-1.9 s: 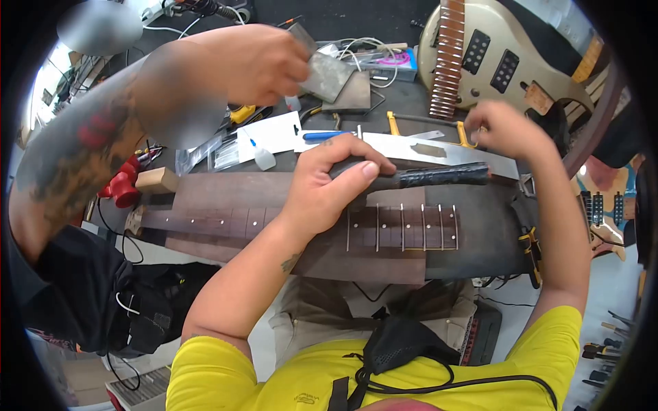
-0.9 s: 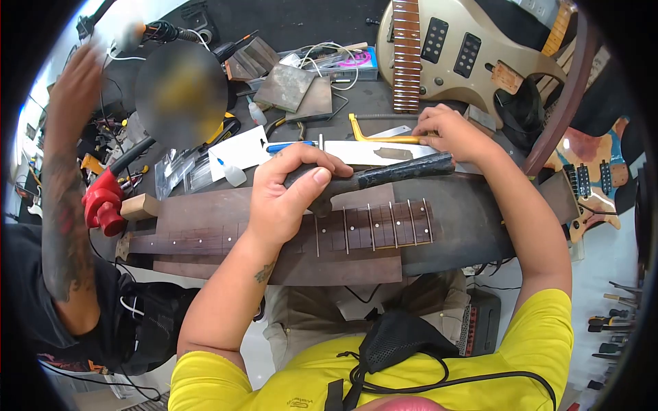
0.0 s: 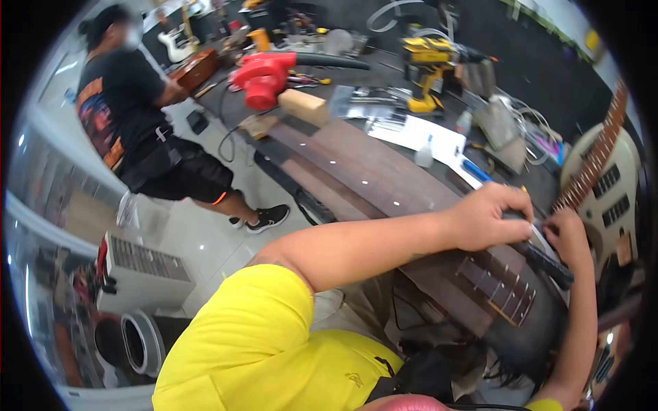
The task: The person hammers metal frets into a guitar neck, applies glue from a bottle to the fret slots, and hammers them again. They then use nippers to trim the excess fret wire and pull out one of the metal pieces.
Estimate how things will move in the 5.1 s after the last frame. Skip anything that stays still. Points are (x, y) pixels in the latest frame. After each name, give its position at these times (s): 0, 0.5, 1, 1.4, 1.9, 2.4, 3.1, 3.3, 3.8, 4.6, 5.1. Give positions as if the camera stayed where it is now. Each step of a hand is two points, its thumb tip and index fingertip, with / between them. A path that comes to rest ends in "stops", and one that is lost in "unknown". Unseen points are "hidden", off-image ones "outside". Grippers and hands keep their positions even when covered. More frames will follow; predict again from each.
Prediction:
hammer with black taped handle: (533, 252) (529, 249) (526, 248) (526, 242) (514, 223) hidden (595, 281) (571, 344) (554, 368) (552, 354) (553, 349)
left hand: (526, 231)/(525, 228) (525, 233)/(523, 224) (525, 233)/(523, 225) (524, 229)/(522, 221) (525, 225)/(528, 207) (440, 251)/(450, 229) (439, 252)/(447, 227) (440, 255)/(447, 230) (443, 256)/(453, 233) (423, 230)/(431, 212) (425, 244)/(436, 225)
right hand: (548, 230)/(549, 226) (548, 228)/(549, 223) (562, 200)/(565, 198) (542, 249)/(547, 234) (511, 245)/(529, 209) unknown

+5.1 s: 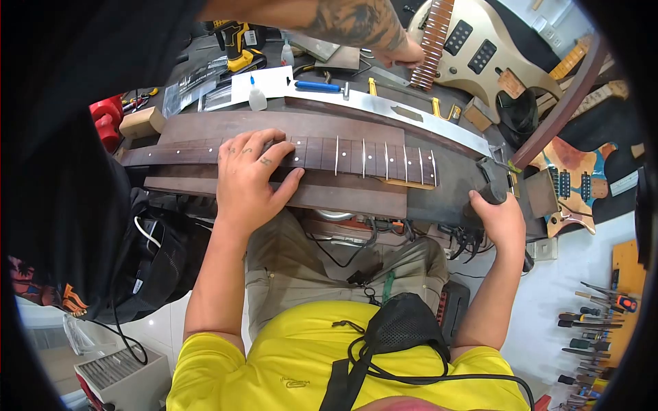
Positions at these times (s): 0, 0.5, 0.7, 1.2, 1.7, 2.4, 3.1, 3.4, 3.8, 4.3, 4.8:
hammer with black taped handle: (491, 189) (494, 188) (493, 188) (473, 179) (361, 152) (387, 162) (470, 213) (417, 180) (369, 154) stops
left hand: (292, 168)/(290, 145) (290, 171)/(289, 146) (290, 170)/(288, 146) (311, 172)/(302, 147) (307, 174)/(299, 155) (291, 159)/(280, 136) (257, 121)/(251, 95) (310, 169)/(310, 144) (308, 171)/(305, 156) (301, 166)/(303, 158) (305, 166)/(306, 156)
right hand: (474, 193)/(483, 199) (474, 193)/(485, 194) (473, 193)/(482, 198) (444, 177)/(458, 180) (341, 171)/(358, 158) (361, 176)/(383, 160) (443, 216)/(461, 218) (389, 189)/(409, 187) (346, 171)/(368, 156) (343, 174)/(364, 155) (340, 177)/(362, 156)

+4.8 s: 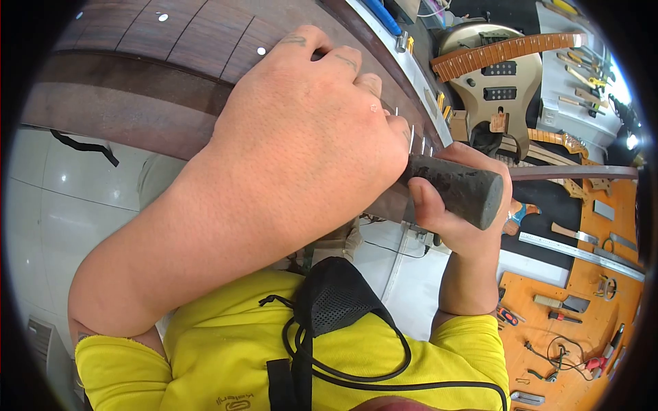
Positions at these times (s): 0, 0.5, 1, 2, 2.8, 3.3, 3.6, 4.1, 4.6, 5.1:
hammer with black taped handle: (455, 188) (491, 222) (482, 246) (485, 225) (484, 223) (478, 220) (478, 221) (475, 220) stops
left hand: (352, 138)/(359, 120) outside outside unknown
right hand: (404, 185)/(435, 169) (461, 215)/(467, 213) (472, 239)/(468, 232) (488, 222)/(481, 206) (482, 220)/(480, 202) (471, 218)/(473, 201) (469, 220)/(469, 204) (468, 217)/(466, 205) (467, 215)/(462, 205) (462, 212)/(459, 207)

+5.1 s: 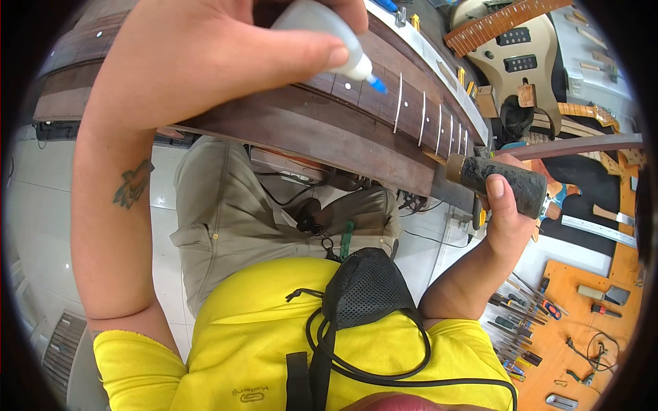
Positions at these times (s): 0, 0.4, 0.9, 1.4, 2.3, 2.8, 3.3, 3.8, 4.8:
hammer with black taped handle: (497, 182) (486, 158) (457, 138) (456, 143) (456, 133) (399, 122) (415, 129) stops
right hand: (485, 174)/(485, 173) (457, 149)/(471, 150) (417, 131)/(441, 139) (413, 140)/(443, 143) (416, 137)/(450, 141) (406, 137)/(437, 131) (404, 134)/(433, 128) (407, 134)/(435, 128) (412, 131)/(439, 128)

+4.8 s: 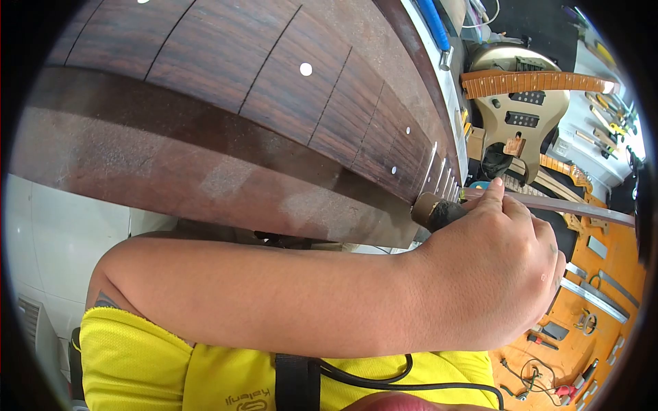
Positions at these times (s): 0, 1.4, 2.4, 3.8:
hammer with black taped handle: (439, 214) (444, 212) (503, 253) (515, 177)
left hand: (536, 288)/(540, 243) (533, 282)/(533, 239) (341, 189)/(356, 151) (555, 92)/(534, 54)
right hand: (434, 221)/(453, 210) (431, 232)/(451, 217) (472, 263)/(483, 230) (546, 187)/(534, 176)

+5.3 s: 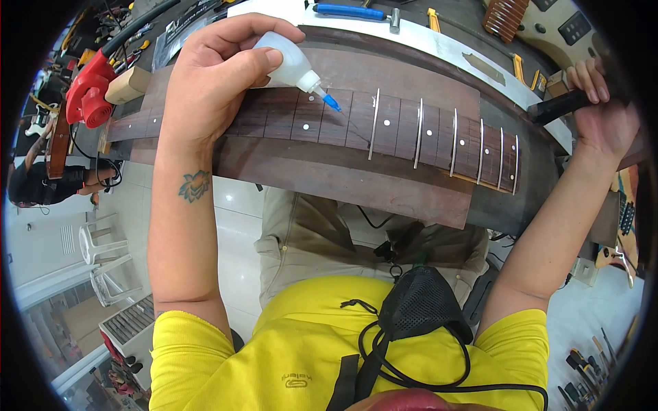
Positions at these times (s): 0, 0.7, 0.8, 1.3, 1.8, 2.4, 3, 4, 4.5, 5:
hammer with black taped handle: (586, 95) (587, 96) (587, 96) (587, 97) (587, 97) (588, 97) (566, 99) stops
glue bottle with blue tip: (288, 64) (286, 55) (285, 54) (284, 48) (282, 44) (254, 22) (362, 35) (366, 38) (361, 35) (356, 26)
left hand: (277, 53)/(297, 34) (271, 48)/(289, 27) (269, 47)/(289, 26) (268, 40)/(286, 21) (270, 36)/(285, 19) (231, 11)/outside (359, 7)/(367, 0) (366, 26)/(378, 16) (363, 21)/(372, 11) (361, 8)/outside

